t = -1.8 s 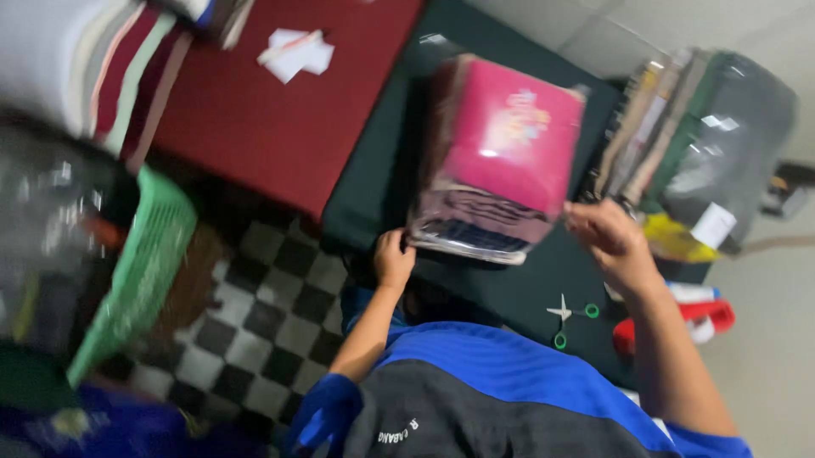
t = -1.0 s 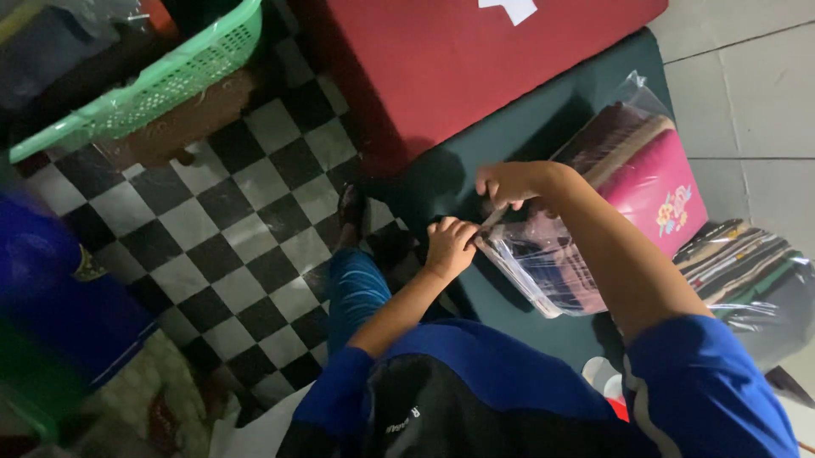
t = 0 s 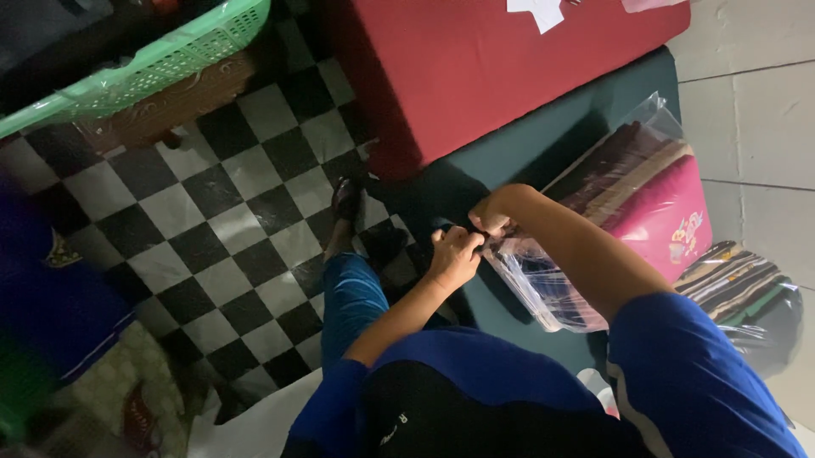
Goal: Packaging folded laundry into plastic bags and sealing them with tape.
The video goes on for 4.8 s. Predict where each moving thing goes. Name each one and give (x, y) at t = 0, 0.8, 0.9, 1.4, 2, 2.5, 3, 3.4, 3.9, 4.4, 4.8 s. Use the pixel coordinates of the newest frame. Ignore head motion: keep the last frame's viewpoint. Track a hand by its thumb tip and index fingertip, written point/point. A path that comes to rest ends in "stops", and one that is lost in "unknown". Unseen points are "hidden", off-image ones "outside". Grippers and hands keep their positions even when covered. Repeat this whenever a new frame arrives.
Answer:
clear bag of folded laundry with pink floral top: (614, 219) (613, 212) (614, 212) (613, 212) (607, 210) (608, 212) (608, 215) (601, 213) (598, 213) (593, 216) (586, 219)
clear plastic ruler: hidden hidden hidden (503, 223) hidden hidden (495, 224) (537, 222) (537, 230) (550, 236) (626, 223)
left hand: (477, 252)/(479, 243) (475, 248)/(483, 242) (475, 249)/(483, 243) (477, 247)/(483, 239) (470, 247)/(477, 240) (473, 244)/(477, 232) (472, 243)/(486, 229) (472, 251)/(480, 222) (487, 254)/(491, 226) stops
right hand: (502, 236)/(486, 235) (496, 241)/(493, 235) (499, 241)/(487, 233) (495, 234)/(502, 209) (488, 222)/(500, 199) (478, 236)/(486, 205) (509, 232)/(516, 209) (560, 248)/(555, 219) (556, 251)/(548, 216) (574, 252)/(570, 220) (669, 246)/(677, 207)

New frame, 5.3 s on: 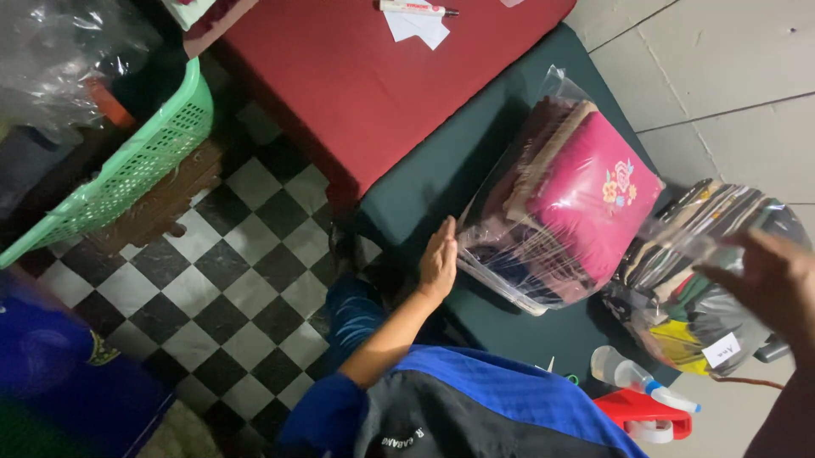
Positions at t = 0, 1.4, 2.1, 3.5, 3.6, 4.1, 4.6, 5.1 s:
clear bag of folded laundry with pink floral top: (560, 201) (548, 204) (509, 195) (539, 199) (534, 198) (564, 207) (576, 212) (556, 210)
clear plastic ruler: (681, 242) (554, 308) (559, 290) stops
left hand: (451, 238)/(450, 217) (440, 251)/(442, 233) (412, 242)/(417, 239) (557, 132)/(537, 141) (543, 129)/(520, 142) (544, 125)/(519, 128) (597, 168)/(616, 146) (581, 169)/(603, 148)
right hand: (696, 268)/(713, 243) (541, 325)/(548, 330) (543, 296)/(531, 276) (593, 262)/(599, 250) (617, 249)/(608, 235) (633, 213)/(628, 200) (587, 189)/(611, 171) (567, 274)/(567, 266)

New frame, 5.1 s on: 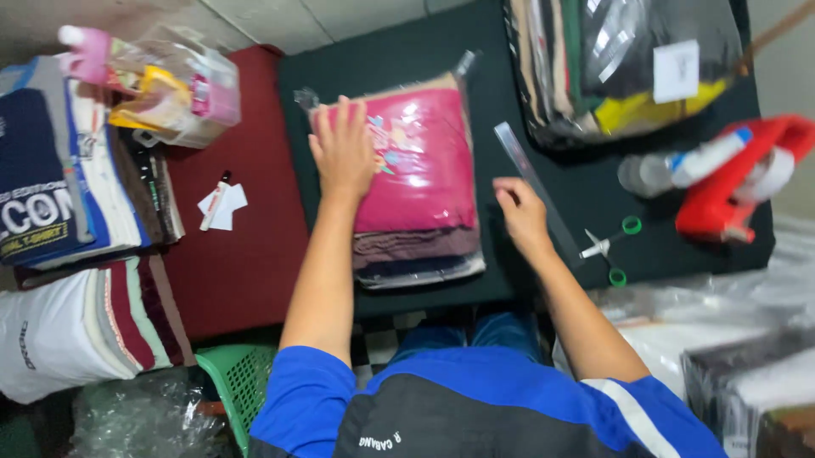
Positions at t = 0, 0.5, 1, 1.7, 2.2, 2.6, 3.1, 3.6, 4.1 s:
clear bag of folded laundry with pink floral top: (400, 182) (405, 178) (406, 175) (405, 191) (410, 191) (426, 199) (397, 184) (399, 189) (395, 193)
left hand: (371, 138)/(363, 104) (369, 129)/(363, 98) (369, 125)/(364, 95) (372, 126)/(358, 105) (341, 226)/(330, 244) (348, 175)/(341, 175) (370, 215)/(342, 191) (397, 206)/(377, 176) (479, 272)/(476, 264)
right hand: (499, 192)/(497, 182) (475, 254)/(469, 255) (480, 250)/(468, 252) (493, 253)/(462, 258) (550, 182)/(543, 178) (483, 230)/(467, 229) (448, 177)/(454, 146) (430, 212)/(424, 179) (496, 248)/(509, 252)

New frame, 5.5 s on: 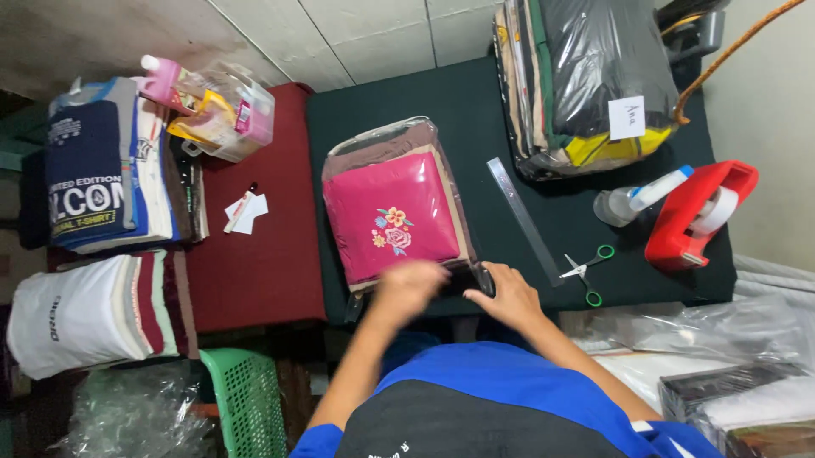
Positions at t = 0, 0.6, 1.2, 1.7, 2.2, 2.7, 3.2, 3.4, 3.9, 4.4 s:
clear bag of folded laundry with pink floral top: (397, 210) (407, 204) (407, 197) (408, 206) (411, 200) stops
clear plastic ruler: (526, 221) (526, 221) (526, 221) (527, 202) (512, 197) (459, 274) (479, 257) (487, 263) (483, 253) (481, 251)
left hand: (436, 277)/(439, 277) (403, 162)/(398, 145) (493, 258)/(499, 248) (488, 293)/(481, 289) (489, 293)/(507, 281) (460, 268)/(469, 261) (485, 250)/(485, 245) (490, 251)/(488, 247) (492, 250)/(490, 247) (484, 263)/(488, 255)
right hand: (470, 289)/(483, 260) (493, 267)/(500, 274) (499, 285)/(501, 292) (533, 269)/(535, 262) (537, 243)/(538, 237) (477, 303)/(480, 293) (492, 283)/(496, 290) (487, 283)/(489, 293) (467, 280)/(466, 280) (468, 283)/(469, 275)

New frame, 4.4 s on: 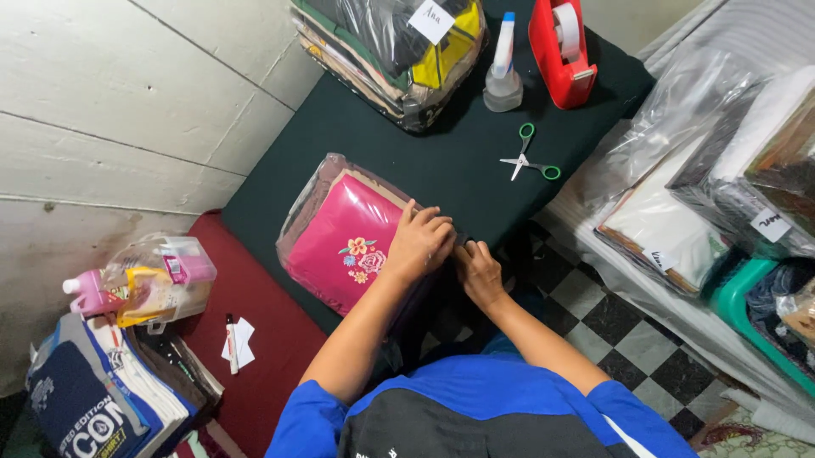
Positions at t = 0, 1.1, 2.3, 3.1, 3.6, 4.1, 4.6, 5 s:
clear bag of folded laundry with pink floral top: (357, 242) (350, 236) (342, 235) (341, 230) (345, 230) (349, 232) (361, 237) (363, 241)
clear plastic ruler: (439, 232) (421, 216) (419, 218) (419, 218) (419, 218) (422, 220) stops
left hand: (451, 237)/(448, 229) (446, 231)/(413, 187) (434, 226)/(410, 197) (432, 226)/(410, 199) (433, 227)/(411, 198) (437, 228)/(416, 197) (441, 230)/(419, 200) (444, 230)/(420, 201)
right hand: (460, 260)/(455, 254) (448, 242)/(446, 237) (598, 68)/(600, 74) (593, 87)/(590, 82) (590, 100)/(593, 103) (581, 150)/(584, 148) (464, 238)/(465, 237) (461, 234)/(462, 236)

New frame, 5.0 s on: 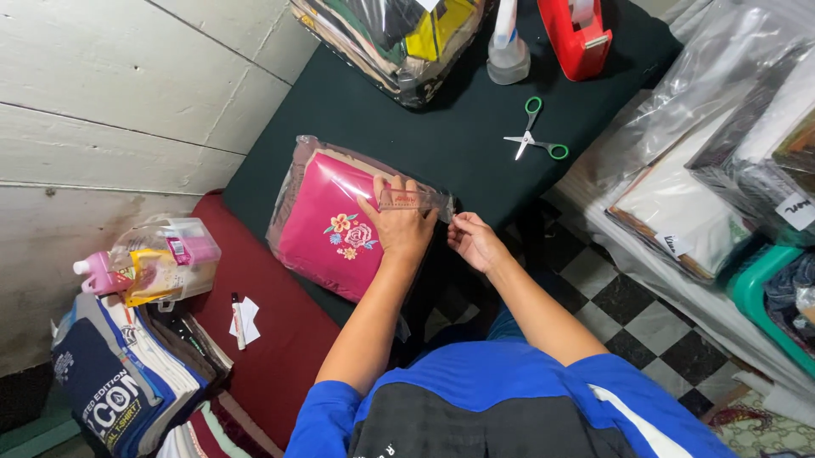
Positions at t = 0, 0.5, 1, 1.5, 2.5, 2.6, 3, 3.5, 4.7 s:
left hand: (435, 212)/(410, 182) (439, 212)/(413, 180) (436, 197)/(413, 175) (437, 197)/(431, 186) (434, 201)/(433, 195) stops
right hand: (457, 215)/(459, 218) (451, 219)/(450, 220) (451, 219)/(450, 220) (450, 221)/(451, 222) (450, 222)/(451, 224) (450, 222)/(451, 224) (450, 223)/(452, 225) (447, 222)/(451, 228) (449, 228)/(448, 241)

